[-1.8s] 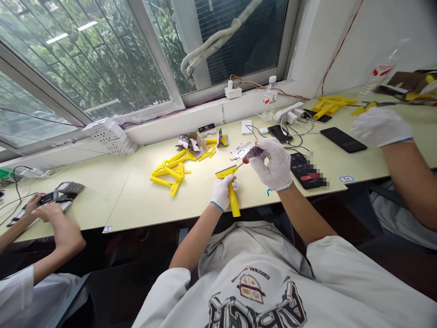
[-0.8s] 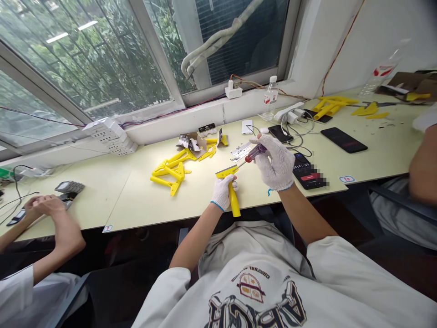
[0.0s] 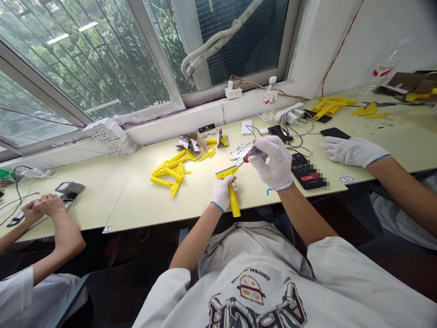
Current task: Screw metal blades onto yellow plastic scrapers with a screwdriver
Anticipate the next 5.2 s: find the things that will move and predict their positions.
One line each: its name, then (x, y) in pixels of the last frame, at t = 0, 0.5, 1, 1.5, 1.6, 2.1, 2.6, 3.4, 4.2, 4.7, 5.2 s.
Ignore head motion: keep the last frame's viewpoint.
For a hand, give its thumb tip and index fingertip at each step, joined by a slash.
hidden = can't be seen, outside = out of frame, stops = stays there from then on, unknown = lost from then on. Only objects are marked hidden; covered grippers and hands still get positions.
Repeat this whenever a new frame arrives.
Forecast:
screwdriver with purple and red handle: (247, 159) (246, 158) (246, 158) (248, 158) (247, 158) (247, 158) (247, 158) (244, 152) (232, 148) (229, 166) (216, 180)
right hand: (251, 157)/(252, 142) (249, 159)/(249, 143) (255, 158)/(253, 142) (254, 158)/(253, 142) (251, 159)/(252, 144) (256, 158)/(251, 143) (250, 157)/(252, 145) (241, 156)/(240, 148) (225, 167)/(227, 162) (238, 159)/(239, 154) (236, 165)/(238, 162)

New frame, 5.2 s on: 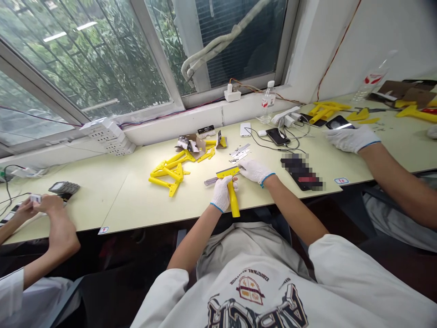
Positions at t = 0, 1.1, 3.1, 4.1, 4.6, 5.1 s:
yellow plastic scraper with metal blade: (231, 190) (232, 188) (220, 174) (217, 180) stops
left hand: (234, 176)/(230, 175) (237, 176)/(231, 171) (227, 179)/(228, 170) (221, 174)/(214, 159) stops
right hand: (235, 166)/(238, 163) (228, 155)/(231, 149) unknown

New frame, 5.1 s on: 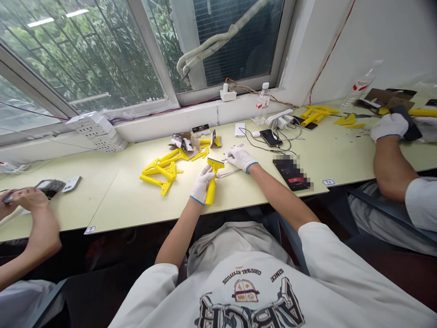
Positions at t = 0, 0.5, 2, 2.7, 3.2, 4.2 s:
left hand: (216, 175)/(211, 159) (216, 175)/(211, 159) (221, 178)/(218, 163) (224, 179)/(220, 168) stops
right hand: (226, 159)/(227, 154) (223, 158)/(225, 153) (218, 165)/(219, 162) stops

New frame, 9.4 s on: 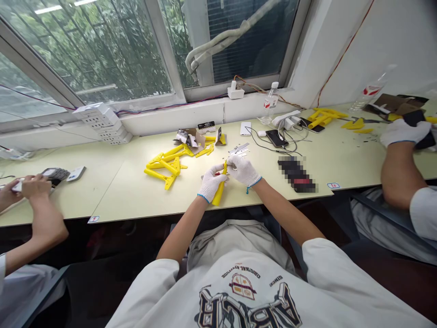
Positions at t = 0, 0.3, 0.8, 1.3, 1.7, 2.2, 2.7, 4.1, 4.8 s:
yellow plastic scraper with metal blade: (221, 182) (221, 182) (221, 181) (222, 183) (222, 183) (223, 184) (209, 174) (230, 186) (230, 187)
screwdriver with purple and red handle: (220, 174) (220, 174) (220, 174) (220, 174) (220, 174) (220, 174) (223, 173) (286, 152) (279, 152)
left hand: (228, 178)/(225, 167) (228, 178)/(228, 167) (227, 178)/(229, 168) (228, 178)/(229, 167) (228, 179)/(227, 167) (228, 179)/(227, 167) (210, 165)/(204, 153) (236, 182)/(234, 172) (236, 182)/(236, 170)
right hand: (223, 166)/(225, 161) (224, 167)/(225, 163) (224, 167)/(225, 163) (224, 166)/(226, 162) (224, 161)/(225, 162) (227, 162)/(227, 163) (225, 173)/(223, 171) (328, 130)/(301, 149) (327, 139)/(293, 151)

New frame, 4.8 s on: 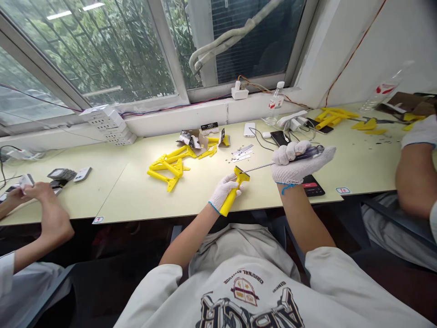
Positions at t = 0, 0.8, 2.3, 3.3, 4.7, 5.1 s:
yellow plastic scraper with metal blade: (234, 190) (230, 188) (224, 186) (225, 186) (218, 184) (209, 179)
screwdriver with purple and red handle: (285, 160) (271, 154) hidden (253, 158) (256, 159) (242, 170)
left hand: (239, 186)/(240, 173) (235, 182)/(234, 167) (228, 181)/(227, 169) (229, 182)/(228, 171) (221, 178)/(218, 166) (214, 174)/(211, 162)
right hand: (338, 144)/(300, 155) (276, 140)/(274, 148) unknown

